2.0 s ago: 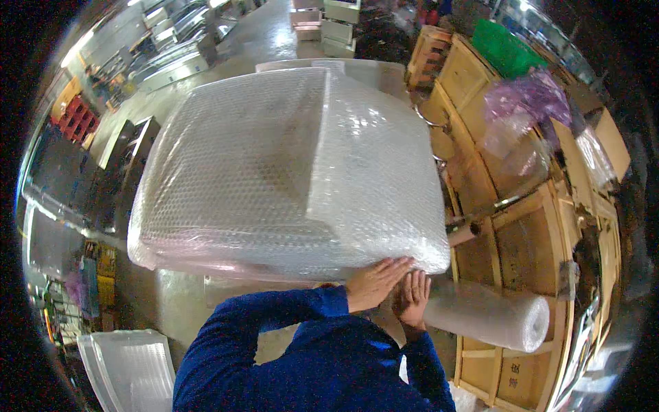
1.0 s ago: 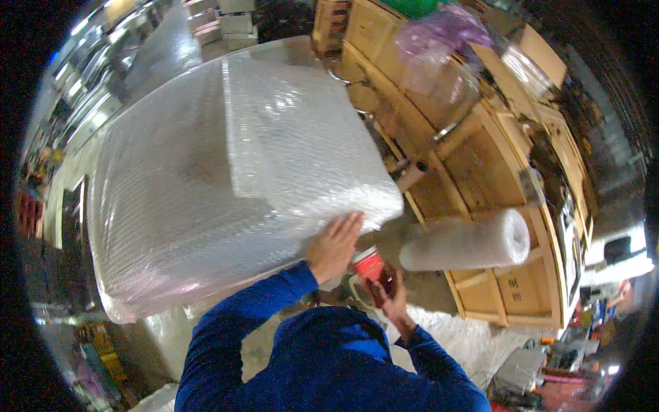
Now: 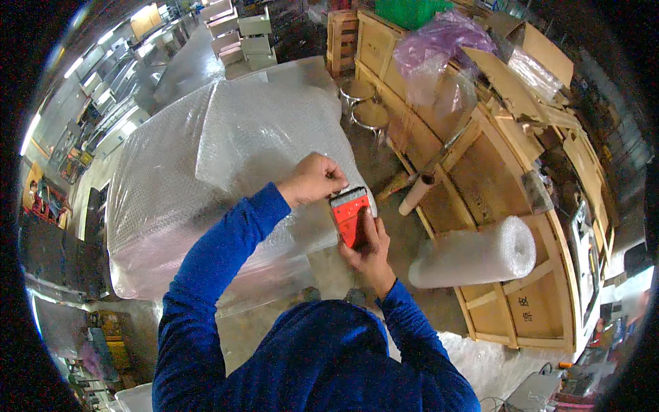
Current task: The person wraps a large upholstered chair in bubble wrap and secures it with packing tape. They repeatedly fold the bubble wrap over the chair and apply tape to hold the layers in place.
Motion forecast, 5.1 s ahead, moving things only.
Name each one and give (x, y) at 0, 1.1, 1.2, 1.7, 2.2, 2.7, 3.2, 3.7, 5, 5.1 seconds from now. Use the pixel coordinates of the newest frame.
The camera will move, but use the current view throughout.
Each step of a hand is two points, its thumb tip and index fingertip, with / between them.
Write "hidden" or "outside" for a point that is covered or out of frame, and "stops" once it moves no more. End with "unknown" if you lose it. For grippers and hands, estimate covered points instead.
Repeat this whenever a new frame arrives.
red tape dispenser with clear tape roll: (351, 217) (351, 265) (373, 284) (290, 279) (279, 275) (279, 275) (279, 275) (287, 278) (288, 188) (290, 188)
bubble wrap sheet covering the chair: (232, 185) (241, 194) (240, 196) (224, 181) (224, 181) (211, 177) (224, 160) (234, 179) (152, 149) (152, 149)
left hand: (350, 182)/(345, 186) (333, 250)/(352, 239) (331, 246)/(350, 238) (252, 221)/(249, 188) (235, 172)/(230, 139) (267, 193)/(264, 186) (235, 187)/(242, 175) (234, 192)/(239, 183) (244, 153)/(249, 161) (255, 127)/(263, 146)
right hand: (342, 241)/(368, 206) (348, 283)/(352, 264) (345, 289)/(345, 275) (290, 293)/(278, 290) (279, 218)/(297, 181) (307, 177)/(300, 155) (268, 219)/(254, 187) (282, 297)/(281, 276) (289, 194)/(317, 152) (292, 196)/(319, 153)

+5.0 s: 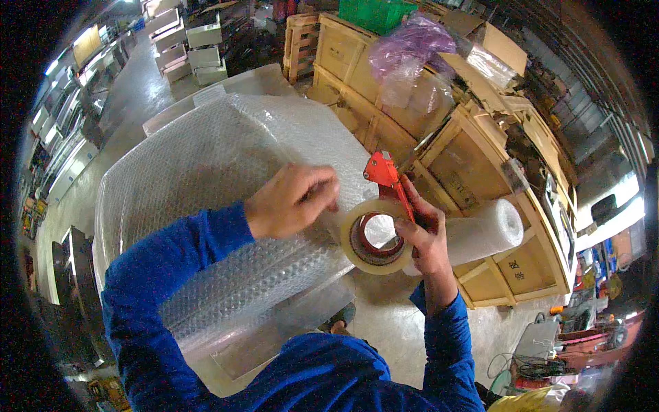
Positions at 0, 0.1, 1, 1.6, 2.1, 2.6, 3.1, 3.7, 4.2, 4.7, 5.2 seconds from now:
red tape dispenser with clear tape roll: (381, 218) (380, 219) (378, 217) (378, 256) (387, 319) (361, 286) (369, 253) (349, 261) (368, 292) (380, 274) (384, 291)
left hand: (338, 189)/(331, 195) (347, 158)/(342, 177) (368, 150)/(370, 164) (307, 155)/(299, 152) (299, 169)/(306, 157) (304, 258)/(325, 237) (274, 262)/(283, 243) (342, 200)/(345, 197) (361, 243)/(357, 248) (336, 167)/(329, 183) (282, 155)/(291, 137)
right hand: (396, 226)/(399, 179) (397, 227)/(399, 180) (396, 229)/(399, 181) (396, 252)/(372, 222) (393, 326)/(372, 287) (348, 275)/(350, 274) (354, 263)/(360, 248) (343, 309)/(368, 253) (367, 323)/(385, 284) (380, 314)/(396, 255) (398, 311)/(382, 269)

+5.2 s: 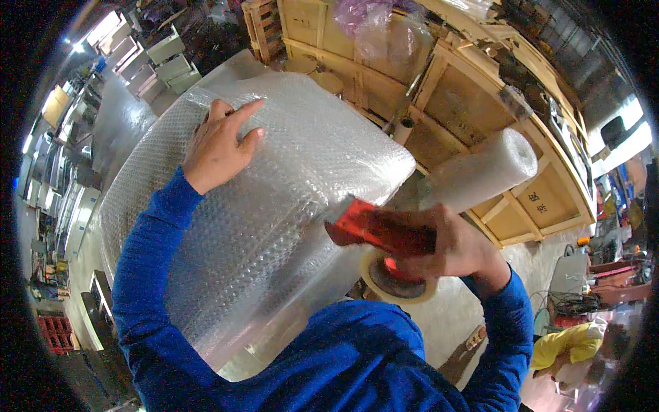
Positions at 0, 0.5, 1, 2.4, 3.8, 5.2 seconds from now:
red tape dispenser with clear tape roll: (389, 249) (377, 270) (440, 240) (382, 113) (364, 130) (328, 128)
bubble wrap sheet covering the chair: (252, 196) (252, 196) (252, 196) (252, 196) (281, 183) (274, 128)
left hand: (251, 132)/(256, 111) (304, 263)/(327, 252) (311, 304)/(316, 294) (365, 129)/(363, 132) (357, 172)/(346, 174) (322, 127)/(312, 126)
right hand: (408, 270)/(382, 225) (381, 287)/(368, 262) (432, 255)/(418, 227) (399, 116)/(382, 107) (373, 131)/(359, 131) (343, 129)/(323, 129)

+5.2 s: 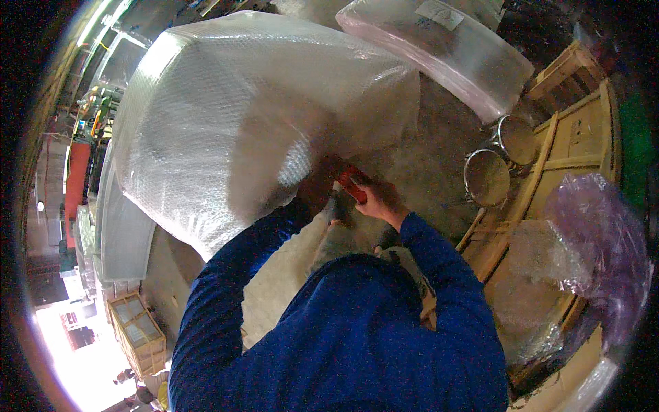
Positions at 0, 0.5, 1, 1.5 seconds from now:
red tape dispenser with clear tape roll: (353, 185) (392, 209) (154, 73) (136, 85)
bubble wrap sheet covering the chair: (252, 124) (251, 121) (209, 136) (227, 114)
left hand: (337, 177)/(342, 164) (359, 202)/(360, 185) (345, 224)/(349, 205) (313, 228)/(312, 211)
right hand: (357, 205)/(352, 179) (385, 220)/(387, 200) (187, 79)/(154, 65) (209, 152)/(194, 139)

